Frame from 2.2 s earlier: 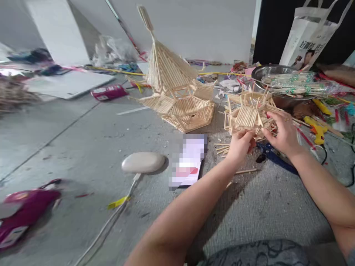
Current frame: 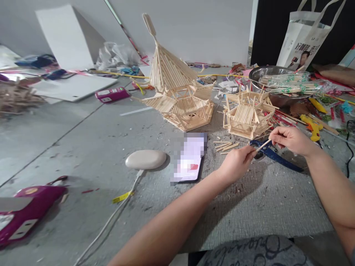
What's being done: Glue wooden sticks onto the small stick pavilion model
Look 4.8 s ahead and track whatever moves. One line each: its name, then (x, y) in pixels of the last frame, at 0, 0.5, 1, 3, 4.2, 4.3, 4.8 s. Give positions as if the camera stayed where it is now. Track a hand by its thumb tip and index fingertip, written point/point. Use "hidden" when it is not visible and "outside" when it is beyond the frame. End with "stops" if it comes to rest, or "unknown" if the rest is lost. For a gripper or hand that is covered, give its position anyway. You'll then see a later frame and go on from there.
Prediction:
thin wooden stick: (262, 146) (260, 145) (258, 147) (257, 138) (251, 137) stops
left hand: (255, 153)/(255, 158) (254, 152)/(254, 157) (253, 152)/(253, 157) (248, 147)/(249, 152) (253, 134)/(253, 139) stops
right hand: (269, 138)/(271, 142) (267, 136)/(268, 139) (264, 141)/(264, 143) (310, 124)/(319, 131) (269, 132)/(265, 131) (268, 133)/(265, 131) (264, 133)/(259, 129)

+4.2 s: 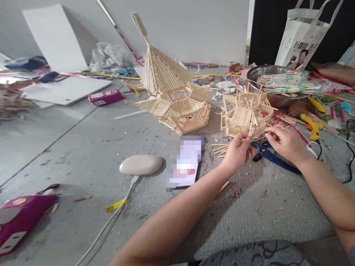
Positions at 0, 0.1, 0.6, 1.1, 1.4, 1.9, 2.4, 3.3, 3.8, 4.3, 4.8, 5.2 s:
right hand: (268, 135)/(264, 133) (267, 135)/(263, 133) (263, 136)/(258, 131) (259, 132)/(254, 130) (257, 133)/(249, 126) stops

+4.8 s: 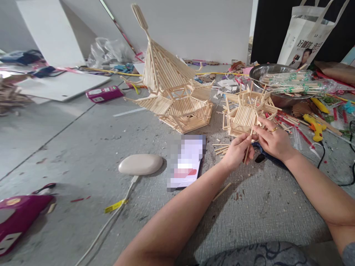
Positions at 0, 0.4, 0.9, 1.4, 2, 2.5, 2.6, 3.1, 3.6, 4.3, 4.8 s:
left hand: (253, 135)/(258, 138) (253, 135)/(258, 138) (253, 135)/(257, 140) (254, 134)/(258, 139) (254, 135)/(258, 139) (254, 135)/(257, 140) (254, 135)/(257, 140) (254, 135)/(258, 140) (253, 132)/(256, 138) (250, 128)/(256, 135) (250, 128)/(255, 134)

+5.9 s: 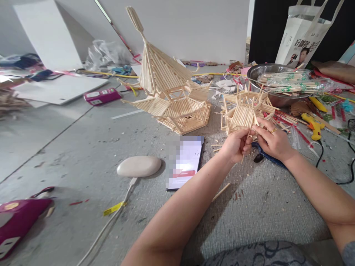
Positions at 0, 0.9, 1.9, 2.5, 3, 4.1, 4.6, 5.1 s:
blue cutting pliers: (263, 154) (263, 154) (268, 150) (292, 141) (289, 133) (256, 151) stops
thin wooden stick: (246, 144) (246, 143) (249, 144) (247, 144) (251, 152) (247, 147) stops
left hand: (248, 129)/(253, 133) (248, 129)/(253, 133) (250, 148)/(249, 156) (247, 152)/(247, 159) (253, 156)/(253, 166) (244, 151)/(240, 165) (246, 152)/(242, 166) (247, 152)/(244, 165)
right hand: (259, 136)/(252, 127) (258, 136)/(251, 128) (275, 163)/(281, 160) (308, 165)/(305, 166) (276, 150)/(272, 148) (267, 165)/(260, 147) (267, 167)/(260, 153) (267, 168)/(265, 162)

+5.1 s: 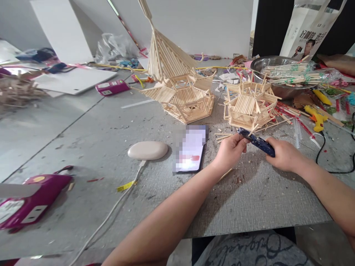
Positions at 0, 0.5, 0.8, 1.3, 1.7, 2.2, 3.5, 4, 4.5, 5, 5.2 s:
blue cutting pliers: (257, 141) (257, 143) (257, 145) (257, 148) (256, 148) (256, 147) (278, 130) (284, 134) (271, 126) (255, 135) (255, 137)
thin wooden stick: (250, 135) (249, 136) (248, 139) (248, 140) (247, 140) (245, 142) (248, 151) (250, 143) (246, 139) (242, 134) (242, 136)
left hand: (248, 139)/(244, 151) (247, 138)/(246, 151) (247, 142)/(245, 151) (244, 147)/(243, 152) (243, 147)/(243, 152) (243, 147)/(243, 152) (247, 150)/(244, 150) (253, 145)/(256, 139) (249, 132)/(247, 138) (248, 133)/(246, 137) (248, 135)/(247, 139)
right hand: (268, 155)/(265, 150) (266, 155)/(266, 152) (265, 158)/(267, 159) (264, 161)/(269, 165) (263, 160)/(268, 165) (263, 160)/(267, 164) (288, 135)/(287, 129) (277, 141)/(275, 135) (258, 142)/(258, 139) (263, 148)/(259, 132) (263, 149)/(258, 134)

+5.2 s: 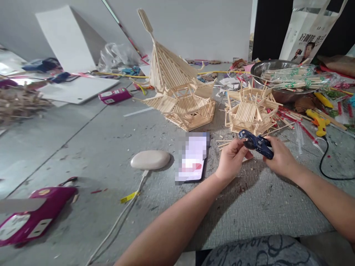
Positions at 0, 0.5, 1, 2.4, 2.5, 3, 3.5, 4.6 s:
left hand: (250, 144)/(250, 147) (248, 147)/(250, 151) (248, 147)/(250, 154) (248, 145)/(251, 151) (248, 145)/(251, 151) stops

